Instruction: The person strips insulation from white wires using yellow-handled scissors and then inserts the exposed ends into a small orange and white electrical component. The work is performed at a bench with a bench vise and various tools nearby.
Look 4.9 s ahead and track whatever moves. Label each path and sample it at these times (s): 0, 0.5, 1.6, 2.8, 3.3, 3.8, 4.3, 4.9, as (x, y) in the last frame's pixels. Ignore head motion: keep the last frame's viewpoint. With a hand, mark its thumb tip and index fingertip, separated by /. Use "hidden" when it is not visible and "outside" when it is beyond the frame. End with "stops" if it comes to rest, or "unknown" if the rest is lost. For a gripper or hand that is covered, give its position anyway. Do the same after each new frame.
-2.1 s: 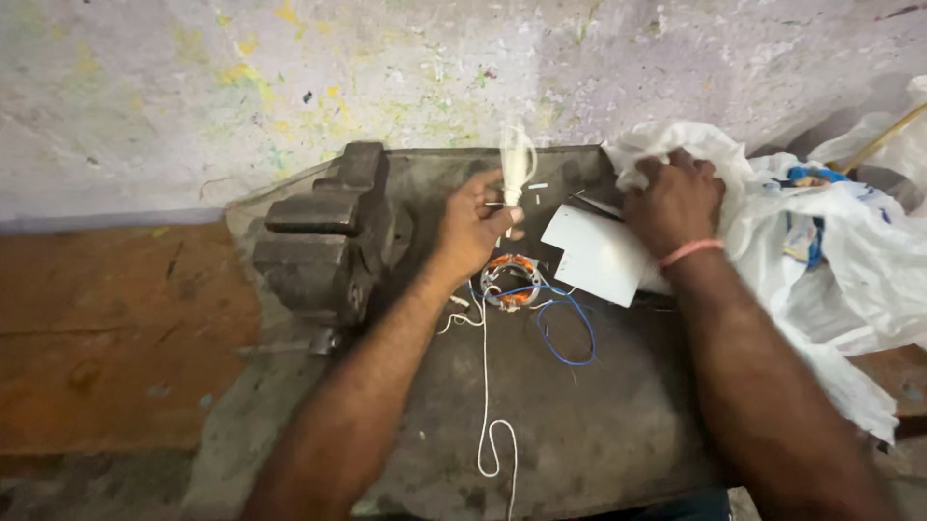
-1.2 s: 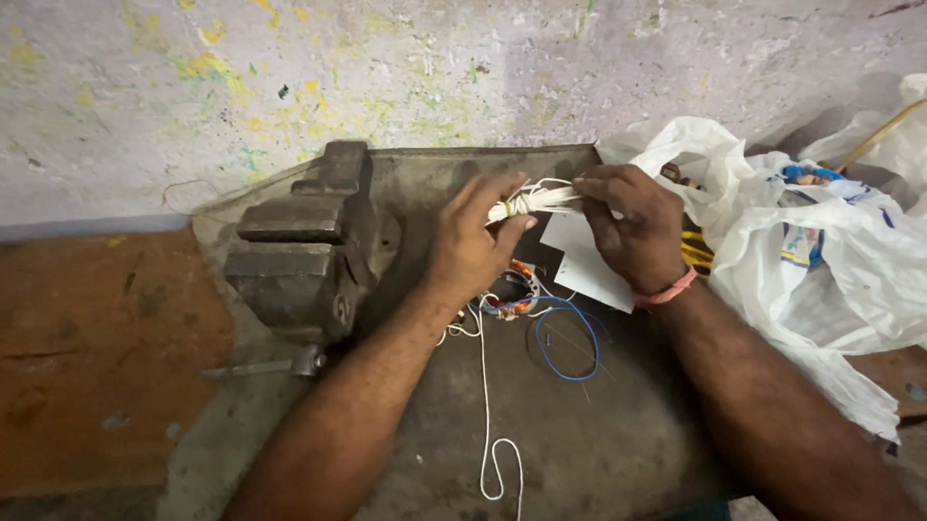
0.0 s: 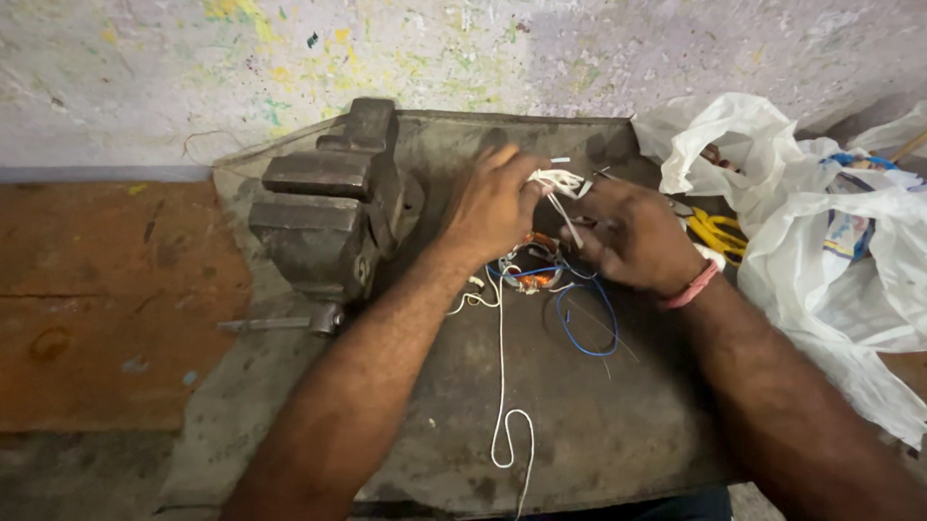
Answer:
bundle of white wire sleeving: (553, 179) (541, 171) (507, 139) (508, 132) (493, 131) (489, 138) (493, 136) (493, 160)
left hand: (543, 182)/(546, 163) (534, 169)/(532, 156) (490, 141)/(487, 135) (488, 141)/(488, 135) (467, 138)/(468, 130) (465, 137)/(462, 139) (468, 137)/(465, 128) (479, 157)/(465, 144)
right hand: (574, 236)/(566, 207) (577, 239)/(580, 232) (645, 226)/(625, 229) (652, 239)/(640, 250) (746, 194)/(718, 185) (883, 218)/(808, 240) (742, 213)/(726, 213) (909, 167)/(885, 158)

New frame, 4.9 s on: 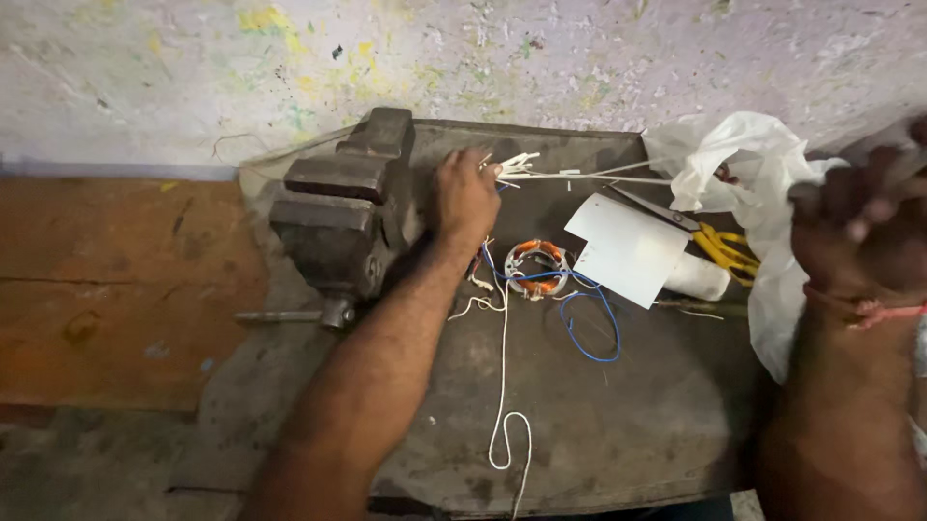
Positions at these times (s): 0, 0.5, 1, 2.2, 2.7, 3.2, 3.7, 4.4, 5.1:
bundle of white wire sleeving: (507, 169) (489, 157) (490, 139) (483, 182) (533, 170) (531, 173) (520, 178) (518, 176) (513, 166)
yellow-handled scissors: (698, 230) (698, 230) (698, 230) (698, 230) (706, 237) (711, 241) (757, 268) (801, 270) (577, 198)
left hand: (494, 166)/(481, 154) (473, 156)/(462, 146) (482, 145)/(470, 144) (582, 197)/(581, 158) (522, 163)/(522, 156) (484, 149)/(501, 147) (501, 162)/(505, 146) (503, 160)/(507, 153) (488, 152)/(487, 144)
right hand: (914, 183)/(889, 174) (903, 191)/(879, 218) (749, 148)/(775, 118) (609, 187)/(609, 183) (707, 197)/(709, 196) (746, 264)/(734, 243) (796, 296)/(781, 252) (891, 347)/(852, 266) (603, 261)/(600, 197)

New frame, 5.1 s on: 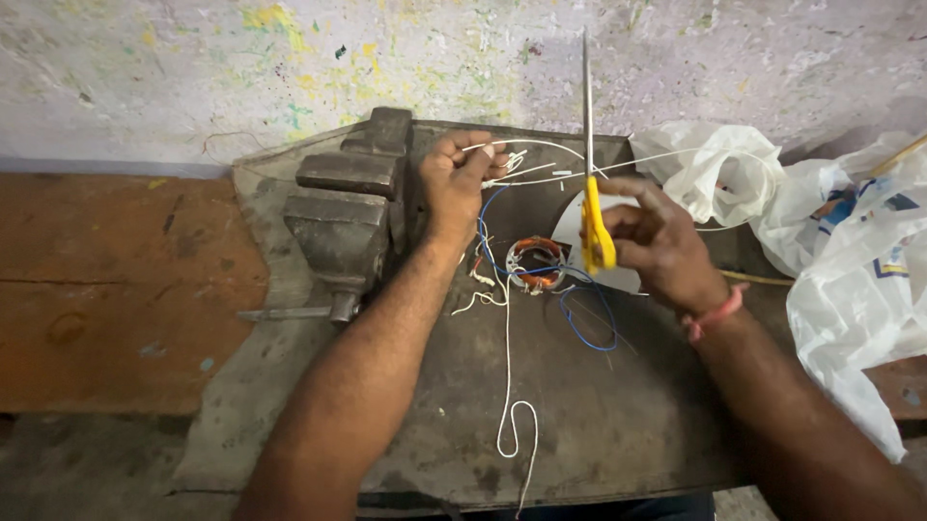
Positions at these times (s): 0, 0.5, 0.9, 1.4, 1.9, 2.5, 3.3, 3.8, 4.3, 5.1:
bundle of white wire sleeving: (511, 162) (506, 162) (505, 162) (546, 167) (542, 162) (538, 165) (511, 163) (504, 164) (517, 158) (537, 154)
yellow-handled scissors: (591, 185) (589, 179) (580, 207) (574, 205) (571, 205) (574, 205) (585, 201) (591, 197) (602, 198) (583, 205)
short white sleeving piece: hidden hidden hidden hidden hidden hidden (479, 100) (491, 116) (522, 205) (528, 205)
left hand: (487, 148)/(486, 140) (495, 146)/(487, 137) (494, 119)/(484, 113) (525, 136)/(521, 127) (521, 132)/(517, 117) (518, 126)/(521, 118) (491, 104)/(491, 97) (504, 116)/(504, 111) (511, 191)/(516, 183) (524, 138)/(519, 131)
right hand: (601, 250)/(597, 190) (593, 246)/(592, 176) (609, 274)/(577, 202) (592, 277)/(572, 195) (609, 274)/(571, 201) (613, 269)/(567, 212) (658, 253)/(577, 220) (628, 247)/(587, 206) (636, 252)/(592, 206) (613, 270)/(575, 206)

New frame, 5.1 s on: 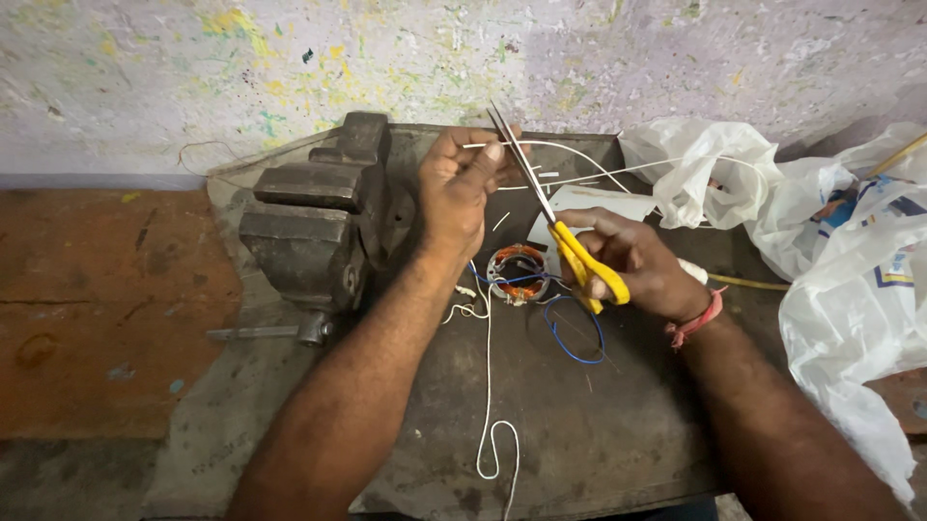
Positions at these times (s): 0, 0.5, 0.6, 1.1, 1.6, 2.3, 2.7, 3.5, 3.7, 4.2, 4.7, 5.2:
bundle of white wire sleeving: (510, 166) (524, 170) (526, 170) (525, 168) (462, 190) stops
yellow-handled scissors: (555, 226) (552, 225) (553, 225) (557, 224) (586, 199) (615, 222) (627, 205) stops
orange and white motor stator with leads: (517, 274) (517, 274) (517, 274) (517, 274) (517, 274) (517, 274) (517, 274) (517, 274) (517, 274) (517, 274) (530, 289) (530, 281)
short white sleeving piece: hidden hidden hidden (477, 141) (484, 148) (524, 178) (523, 166) (550, 189) (567, 209) (591, 345) (614, 318) (620, 302)
left hand: (497, 148)/(492, 140) (493, 152)/(486, 140) (492, 152)/(487, 140) (486, 145)/(491, 140) (486, 148)/(484, 147) (516, 188)/(515, 177) (513, 176)/(510, 165) (541, 204)/(534, 196) (557, 227)/(554, 219) (537, 222)/(535, 211) (528, 317)/(545, 288) (532, 306)/(529, 292)
right hand: (592, 293)/(554, 220) (589, 295)/(548, 221) (590, 295)/(548, 221) (603, 285)/(551, 231) (583, 251)/(591, 220) (623, 231)/(612, 216) (552, 287)/(553, 270) (579, 219)/(579, 204) (568, 221)/(564, 201) (581, 341)/(587, 349) (624, 297)/(622, 306) (634, 287)/(627, 290)

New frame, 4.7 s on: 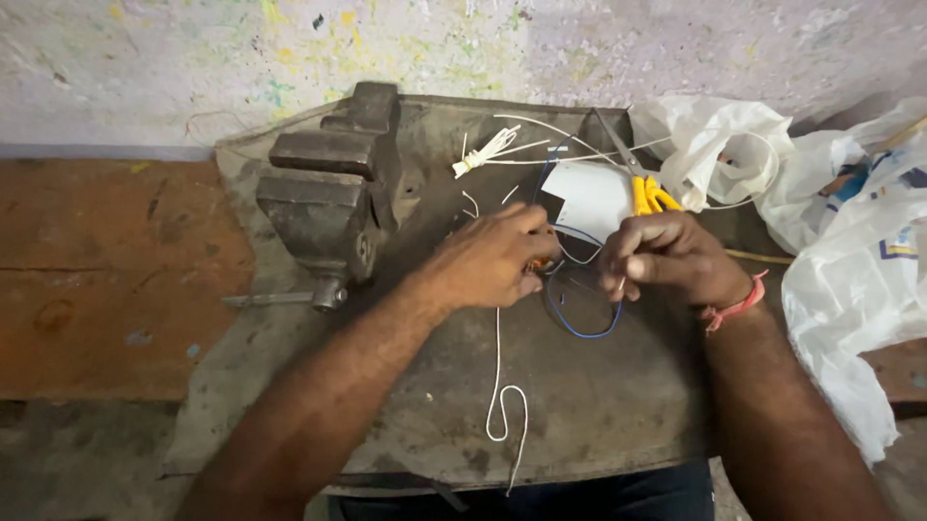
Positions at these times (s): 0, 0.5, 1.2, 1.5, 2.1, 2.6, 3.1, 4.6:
short white sleeving piece: (621, 284) (628, 269) (628, 204) (634, 192) (621, 206) (630, 203) (624, 204) (618, 209)
left hand: (536, 285)/(554, 256) (540, 274)/(538, 261) (569, 237)/(559, 239) (576, 240)/(569, 238) (573, 242)/(557, 246) (569, 244)/(551, 249) stops
right hand: (633, 263)/(630, 273) (642, 253)/(634, 258) (651, 199)/(636, 191) (637, 195)/(631, 178) (624, 205)/(623, 190) (625, 207)/(632, 188) (622, 209)/(626, 186) (617, 213)/(619, 195)

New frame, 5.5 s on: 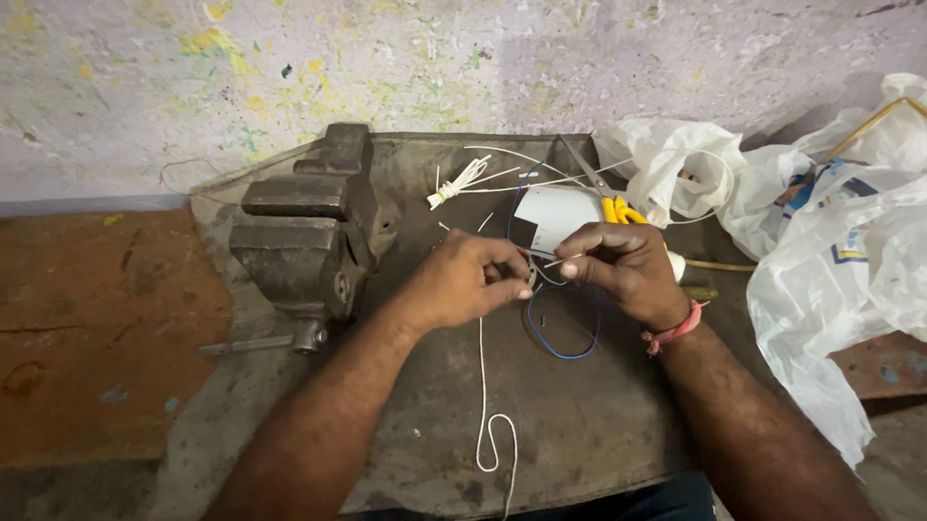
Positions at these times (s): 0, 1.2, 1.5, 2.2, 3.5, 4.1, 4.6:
left hand: (525, 293)/(523, 277) (505, 299)/(516, 279) (523, 294)/(526, 280) (470, 215)/(472, 203) (555, 254)/(548, 254) (542, 312)/(543, 300) (550, 304)/(550, 295)
right hand: (565, 269)/(564, 256) (574, 267)/(552, 265) (575, 266)/(553, 268) (625, 218)/(605, 203) (590, 269)/(579, 242) (601, 226)/(603, 223) (590, 251)/(585, 243)

